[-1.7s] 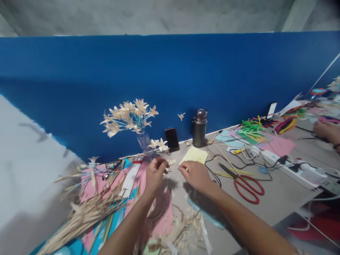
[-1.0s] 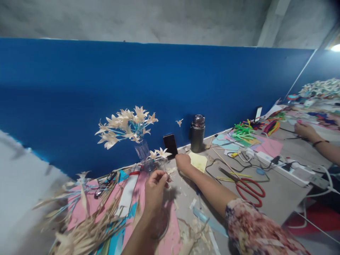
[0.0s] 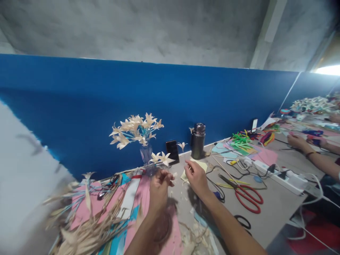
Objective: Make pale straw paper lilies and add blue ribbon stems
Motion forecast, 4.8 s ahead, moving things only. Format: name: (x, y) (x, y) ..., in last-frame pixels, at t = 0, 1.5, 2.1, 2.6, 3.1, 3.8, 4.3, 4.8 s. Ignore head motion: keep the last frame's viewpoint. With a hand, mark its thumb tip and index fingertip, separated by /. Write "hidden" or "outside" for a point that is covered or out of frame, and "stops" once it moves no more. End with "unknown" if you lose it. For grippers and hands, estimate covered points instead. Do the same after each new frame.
pale straw paper lily: (191, 130) (191, 130) (182, 128) (177, 155) (176, 156) (181, 155) (193, 152) (198, 156)
pale straw paper lily: (182, 146) (178, 161) (177, 166) (181, 170) (179, 172) (180, 175) (175, 173) (168, 159)
right hand: (187, 166)/(185, 162) (184, 164)/(183, 166) (182, 158)/(183, 159) (171, 181)/(169, 185) (174, 185)/(171, 189) (174, 186)/(172, 190) (174, 177)/(175, 184) (179, 173)/(179, 178)

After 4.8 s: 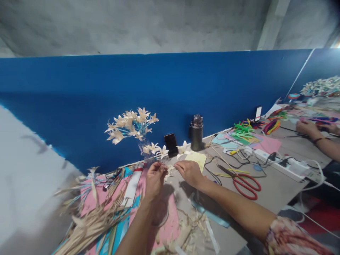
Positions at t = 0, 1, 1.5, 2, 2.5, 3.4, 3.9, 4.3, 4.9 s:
pale straw paper lily: (184, 148) (195, 133) (162, 153) (165, 164) (173, 165) (115, 189) (113, 176) (141, 182) (142, 200)
left hand: (165, 165)/(162, 167) (175, 155)/(176, 157) (167, 162)/(166, 162) (169, 169)/(172, 175) (172, 169)/(176, 173) (122, 201)/(117, 209) (129, 190)/(127, 197) (156, 188)/(156, 190) (157, 199)/(153, 201)
right hand: (175, 165)/(176, 170) (187, 166)/(187, 175) (174, 193)/(175, 201) (169, 188)/(169, 190) (171, 185)/(170, 188) (179, 177)/(179, 180) (164, 173)/(168, 177) (162, 180)/(166, 184) (175, 190)/(170, 188)

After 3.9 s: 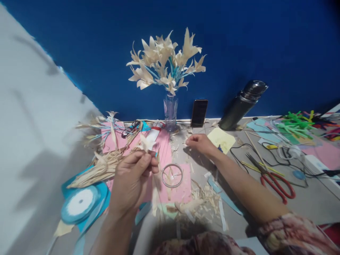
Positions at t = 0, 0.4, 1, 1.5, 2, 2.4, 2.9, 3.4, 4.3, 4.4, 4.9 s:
pale straw paper lily: (146, 145) (182, 152) (190, 171) (203, 182) (206, 176) (204, 171) (210, 184) (214, 185) (218, 191) (219, 191) (204, 180)
left hand: (154, 156)/(149, 160) (188, 164)/(185, 164) (199, 188)/(185, 181) (211, 200)/(198, 192) (213, 194)/(201, 189) (209, 190)/(198, 186) (210, 193)/(206, 190) (215, 196)/(215, 197) (221, 198)/(220, 213) (222, 199)/(219, 210) (210, 191)/(200, 195)
right hand: (185, 141)/(188, 146) (202, 160)/(202, 164) (219, 179)/(212, 174) (216, 193)/(211, 196) (221, 182)/(218, 186) (221, 186)/(217, 190) (229, 200)/(230, 209) (228, 198)/(225, 203) (236, 206)/(248, 215) (236, 205)/(242, 212) (227, 203)/(229, 208)

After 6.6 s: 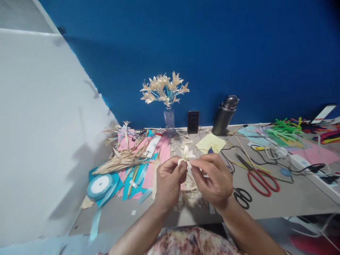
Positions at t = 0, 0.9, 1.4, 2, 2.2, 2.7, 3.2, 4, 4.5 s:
pale straw paper lily: (185, 157) (182, 156) (188, 153) (188, 152) (182, 146) (182, 132) (192, 128) (196, 131) (196, 132)
blue hot glue gun: (211, 152) (211, 152) (211, 152) (211, 152) (212, 156) (212, 156) (238, 151) (233, 160) (232, 160)
left hand: (186, 162)/(183, 171) (194, 166)/(188, 167) (200, 164)/(191, 163) (199, 160)/(193, 161) (192, 154)/(186, 155) (200, 142)/(196, 140) (206, 140)/(201, 139) (210, 145)/(206, 143) (210, 145)/(205, 144)
right hand: (194, 164)/(191, 163) (201, 167)/(194, 168) (205, 165)/(197, 165) (204, 159)/(204, 163) (212, 157)/(214, 157) (216, 163)/(216, 160) (240, 159)/(230, 156) (233, 170)/(227, 167) (233, 170)/(230, 171)

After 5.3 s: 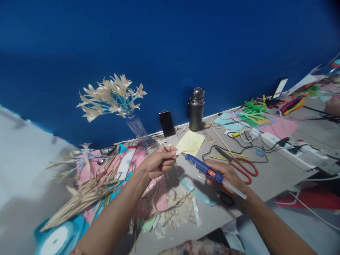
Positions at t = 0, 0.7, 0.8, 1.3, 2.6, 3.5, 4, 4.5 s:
pale straw paper lily: (161, 143) (161, 144) (160, 144) (148, 150) (126, 156) (134, 187) (140, 188) (142, 187)
blue hot glue gun: (205, 169) (200, 170) (200, 168) (189, 160) (164, 180) stops
left hand: (178, 155)/(174, 152) (177, 155)/(173, 152) (176, 154)/(172, 151) (171, 160)/(168, 157) (137, 156)/(139, 163) (138, 195)/(140, 193) (141, 192)/(139, 193) (149, 187)/(147, 190)
right hand: (206, 181)/(207, 179) (201, 183)/(202, 179) (200, 177)/(200, 174) (195, 165)/(194, 159) (149, 161)/(160, 171) (168, 163)/(171, 167) (165, 170)/(164, 173) (172, 163)/(172, 165)

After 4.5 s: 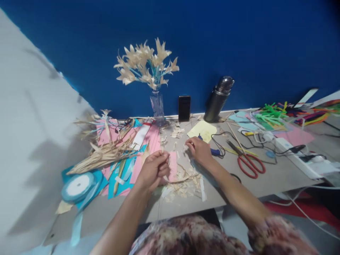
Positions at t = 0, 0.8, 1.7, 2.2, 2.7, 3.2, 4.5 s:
pale straw paper lily: (163, 152) (169, 143) (169, 135) (175, 141) (177, 143) (169, 145) (185, 136)
left hand: (170, 153)/(166, 156) (182, 152)/(178, 157) (182, 146)/(176, 149) (188, 156)/(181, 157) (177, 149)/(174, 149) (170, 151)/(166, 158) (181, 148)/(184, 142)
right hand: (188, 141)/(187, 144) (185, 149)/(186, 149) (190, 144)/(190, 146) (192, 140)/(195, 140) (199, 140)/(200, 142) (200, 137)/(196, 137) (196, 144)/(192, 148)

